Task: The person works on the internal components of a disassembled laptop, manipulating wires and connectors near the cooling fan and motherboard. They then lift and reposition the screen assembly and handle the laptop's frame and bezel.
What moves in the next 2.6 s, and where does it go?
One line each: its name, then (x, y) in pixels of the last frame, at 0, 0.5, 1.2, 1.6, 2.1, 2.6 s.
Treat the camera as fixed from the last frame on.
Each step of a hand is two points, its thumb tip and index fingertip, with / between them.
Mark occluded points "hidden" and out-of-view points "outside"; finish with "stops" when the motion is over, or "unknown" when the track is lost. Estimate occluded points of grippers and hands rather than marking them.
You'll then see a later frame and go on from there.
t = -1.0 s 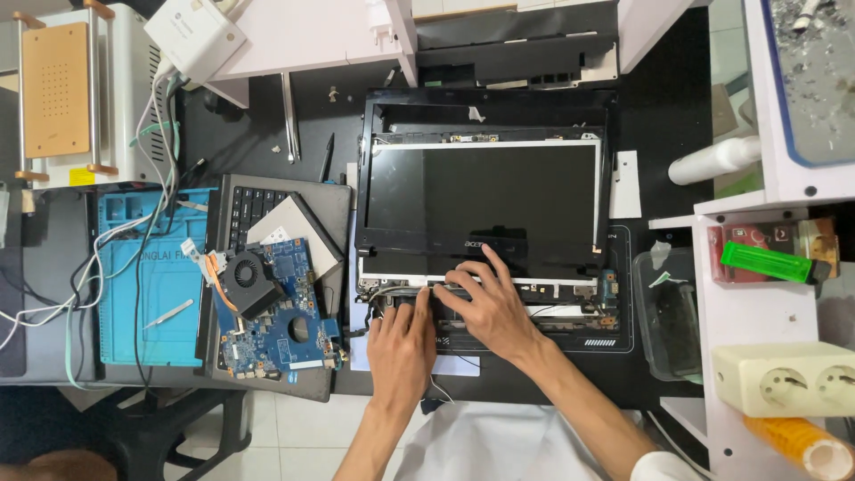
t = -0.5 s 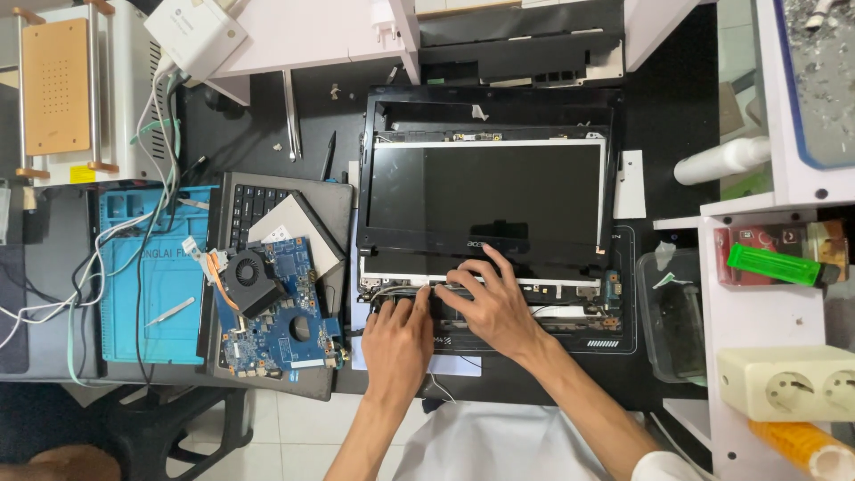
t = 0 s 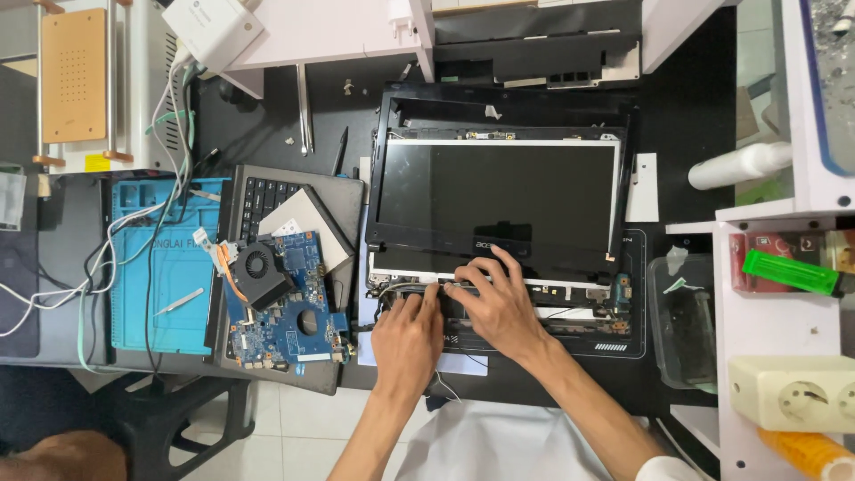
left hand: (437, 312)/(434, 285) (430, 318)/(423, 284) (414, 313)/(403, 283) (408, 310)/(392, 281) stops
right hand: (467, 299)/(451, 289) (461, 302)/(444, 288) (452, 300)/(424, 285) (433, 298)/(415, 283) (423, 303)/(406, 282) (427, 298)/(405, 281)

